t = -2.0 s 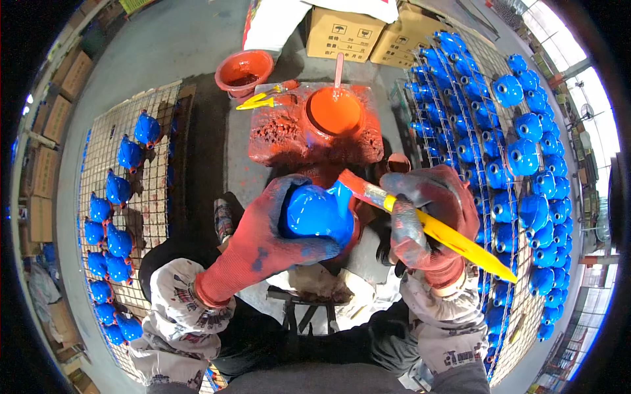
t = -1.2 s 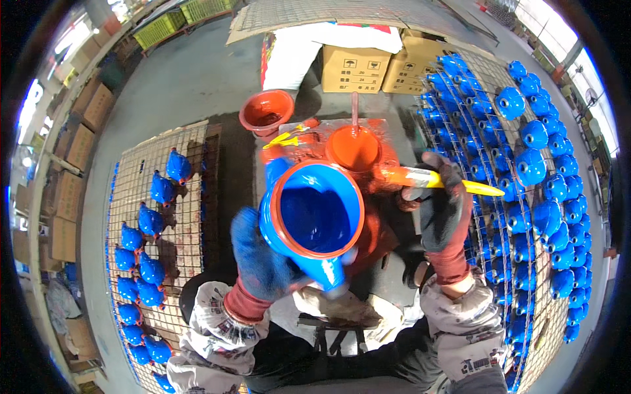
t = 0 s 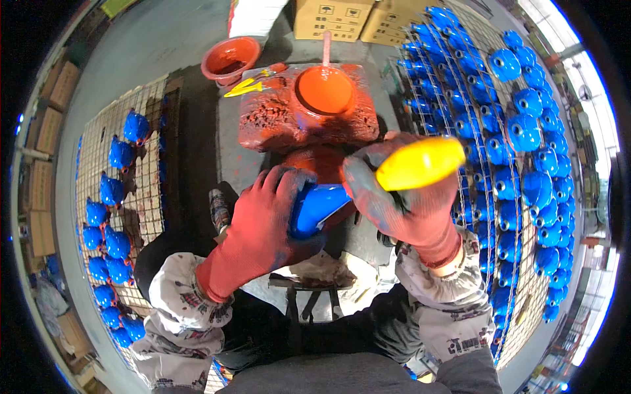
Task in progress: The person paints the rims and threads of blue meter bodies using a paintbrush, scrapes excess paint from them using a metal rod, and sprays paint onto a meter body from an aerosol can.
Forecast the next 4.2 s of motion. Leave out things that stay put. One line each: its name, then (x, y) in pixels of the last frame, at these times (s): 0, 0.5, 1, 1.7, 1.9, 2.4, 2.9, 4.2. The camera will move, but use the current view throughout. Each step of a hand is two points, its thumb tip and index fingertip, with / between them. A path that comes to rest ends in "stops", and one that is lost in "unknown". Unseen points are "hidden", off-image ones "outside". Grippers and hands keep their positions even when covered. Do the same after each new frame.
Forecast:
blue meter body: (314, 210) (306, 210) (307, 261) (283, 184) (285, 181) (259, 147) (212, 116) hidden
yellow-handled paintbrush: (394, 175) (410, 149) (413, 151) (438, 164) (416, 166) (398, 202) (324, 220) (447, 164)
left hand: (311, 238)/(306, 176) (301, 208)/(306, 167) (271, 268)/(329, 220) (228, 164)/(279, 152) (227, 162)/(278, 148) (186, 134)/(237, 107) (163, 116)/(218, 79) (118, 258)/(104, 255)
right hand: (353, 193)/(349, 166) (428, 137)/(408, 111) (444, 140)/(412, 108) (446, 167)/(447, 127) (413, 169)/(423, 131) (386, 187)/(395, 173) (308, 232)/(308, 183) (440, 174)/(434, 145)

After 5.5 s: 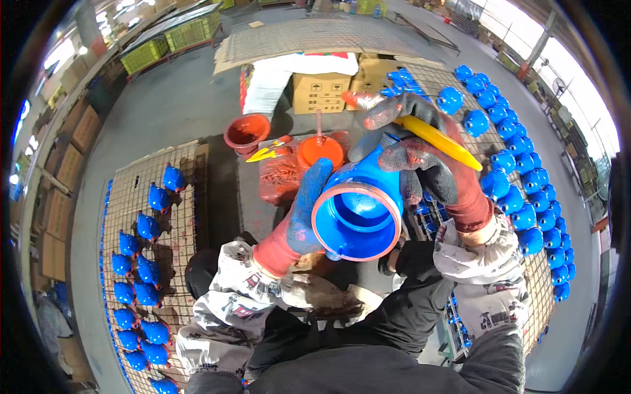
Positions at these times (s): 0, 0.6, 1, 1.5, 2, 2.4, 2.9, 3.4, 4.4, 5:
blue meter body: (361, 202) (243, 157) (230, 163) (257, 163) (296, 179) (345, 240) (340, 214) (323, 196) (327, 198) (342, 166)
yellow-handled paintbrush: (412, 126) (348, 159) (341, 157) (348, 170) (401, 148) (408, 157) (410, 187) (383, 203) (402, 176) (418, 148)
left hand: (321, 162)/(369, 168) (194, 156)/(254, 134) (186, 163)/(243, 140) (210, 159)/(268, 147) (309, 195)/(300, 170) (353, 252)/(332, 189) (353, 240)/(330, 173) (308, 177)/(332, 180) (280, 171)/(342, 173) (316, 151)/(351, 142)
right hand: (387, 141)/(379, 113) (351, 166)/(349, 148) (340, 161)/(340, 154) (351, 174)/(349, 165) (412, 142)/(395, 141) (397, 153)/(391, 151) (392, 194)/(407, 180) (369, 233)/(372, 199) (414, 187)/(405, 159) (434, 148)/(418, 140)

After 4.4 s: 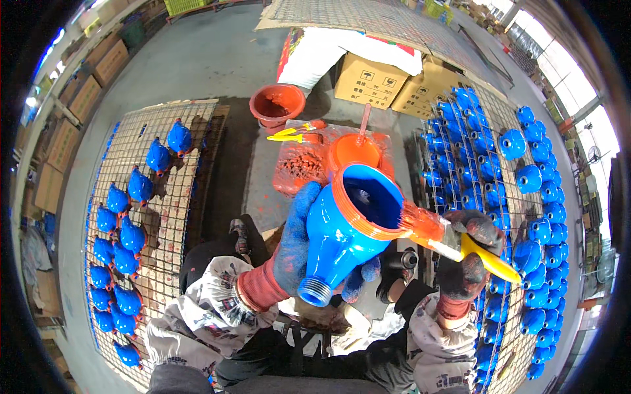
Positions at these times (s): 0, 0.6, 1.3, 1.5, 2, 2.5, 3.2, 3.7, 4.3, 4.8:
blue meter body: (350, 222) (410, 214) (489, 248) (465, 233) (365, 248) (342, 271) (346, 261) (305, 229) (325, 247) (350, 274)
yellow-handled paintbrush: (459, 246) (472, 194) (496, 212) (495, 212) (447, 207) (395, 215) (434, 234) (423, 206) (436, 198) (405, 212)
left hand: (302, 182)/(384, 210) (373, 200)/(416, 181) (436, 250)/(470, 220) (398, 209)/(448, 194) (367, 272)/(368, 214) (328, 291)/(348, 239) (336, 245)/(349, 228) (286, 200)/(359, 224) (320, 223)/(335, 212) (341, 291)/(360, 246)
right hand: (470, 270)/(468, 222) (490, 202)/(476, 185) (507, 212)/(490, 191) (507, 213)/(490, 189) (449, 201)/(436, 196) (379, 222)/(383, 215) (429, 230)/(438, 207) (432, 203)/(416, 191) (442, 194)/(427, 180) (391, 215)/(396, 219)

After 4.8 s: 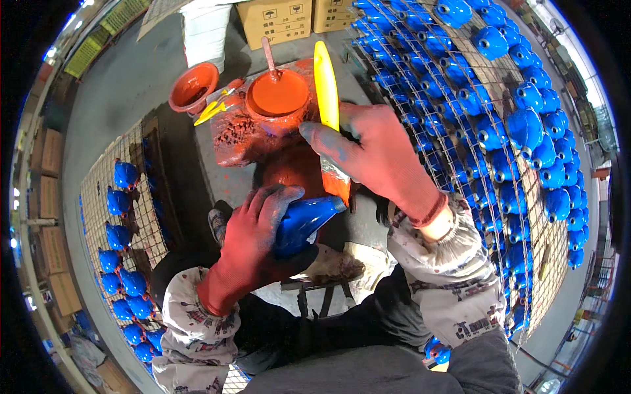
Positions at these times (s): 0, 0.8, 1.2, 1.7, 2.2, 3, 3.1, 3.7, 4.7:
blue meter body: (304, 225) (274, 221) (265, 261) (280, 220) (288, 218) (249, 261) (248, 265) (175, 222) (155, 199)
yellow-handled paintbrush: (330, 126) (335, 123) (317, 123) (331, 115) (328, 150) (291, 132) (288, 132) (265, 145) hidden
left hand: (307, 247)/(297, 190) (239, 226)/(281, 176) (203, 260)/(290, 196) (294, 247)/(273, 192) (302, 242)/(281, 195) (208, 263)/(264, 206) (204, 268)/(264, 211) (134, 230)/(170, 197) (120, 189)/(165, 166)
right hand: (308, 139)/(326, 139) (366, 111)/(334, 92) (345, 110)/(313, 92) (319, 106)/(327, 116) (301, 163)/(309, 151) (335, 108)/(307, 98) (331, 110)/(306, 98) (265, 152)/(258, 138) (461, 233)/(467, 211)

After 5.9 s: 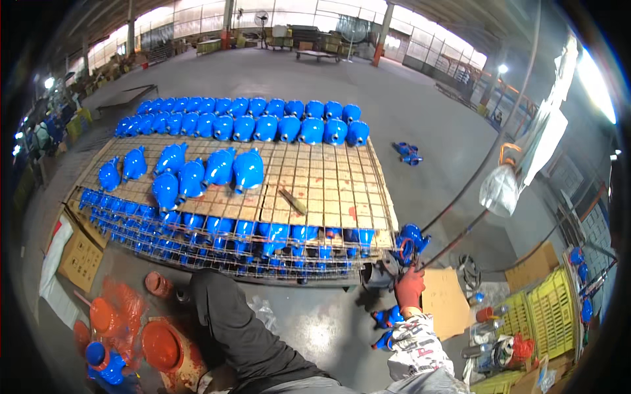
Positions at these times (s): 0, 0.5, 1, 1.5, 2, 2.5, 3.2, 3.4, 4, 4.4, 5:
blue meter body: (104, 362) (105, 369) (108, 353) (100, 357) (100, 388) (94, 390) outside outside outside outside outside
thin metal rod: hidden hidden hidden hidden (310, 289) (240, 297) (148, 341) (139, 377) (133, 386) outside outside
left hand: (102, 352)/(112, 334) (106, 346)/(106, 329) (124, 367)/(95, 341) (128, 381)/(78, 333) unknown
right hand: (396, 279)/(415, 265) (405, 284)/(411, 284) (391, 263)/(391, 262) (381, 272)/(368, 264) (291, 305)/(289, 300) (230, 337)/(214, 315) (177, 374)/(156, 347) outside/(150, 372) outside/(147, 382) outside/(151, 387) outside/(156, 385)

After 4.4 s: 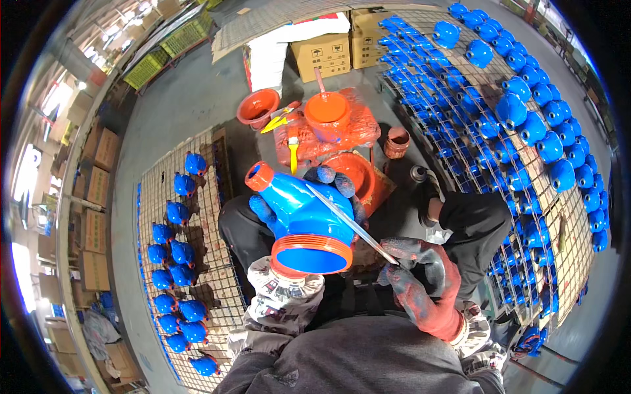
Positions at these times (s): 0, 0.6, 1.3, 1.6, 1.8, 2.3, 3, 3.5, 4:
blue meter body: (308, 219) (314, 226) (326, 234) (326, 235) (327, 233) (322, 236) (327, 245) (325, 242) (332, 243)
thin metal rod: (355, 227) (363, 237) (381, 250) (379, 247) (381, 246) (364, 247) (373, 254) stops
left hand: (244, 201)/(318, 170) (256, 206)/(333, 181) (273, 203)/(344, 193) (278, 201)/(353, 198) (283, 197)/(348, 194) (274, 210)/(342, 203) (274, 220)/(347, 210) (275, 214)/(338, 203) (283, 219)/(353, 212)
right hand: (400, 280)/(397, 243) (404, 298)/(414, 250) (409, 288)/(407, 259) (409, 286)/(407, 257) (416, 286)/(411, 256) (401, 292)/(393, 262) (409, 295)/(402, 270) (403, 295)/(397, 269) (408, 299)/(401, 272)

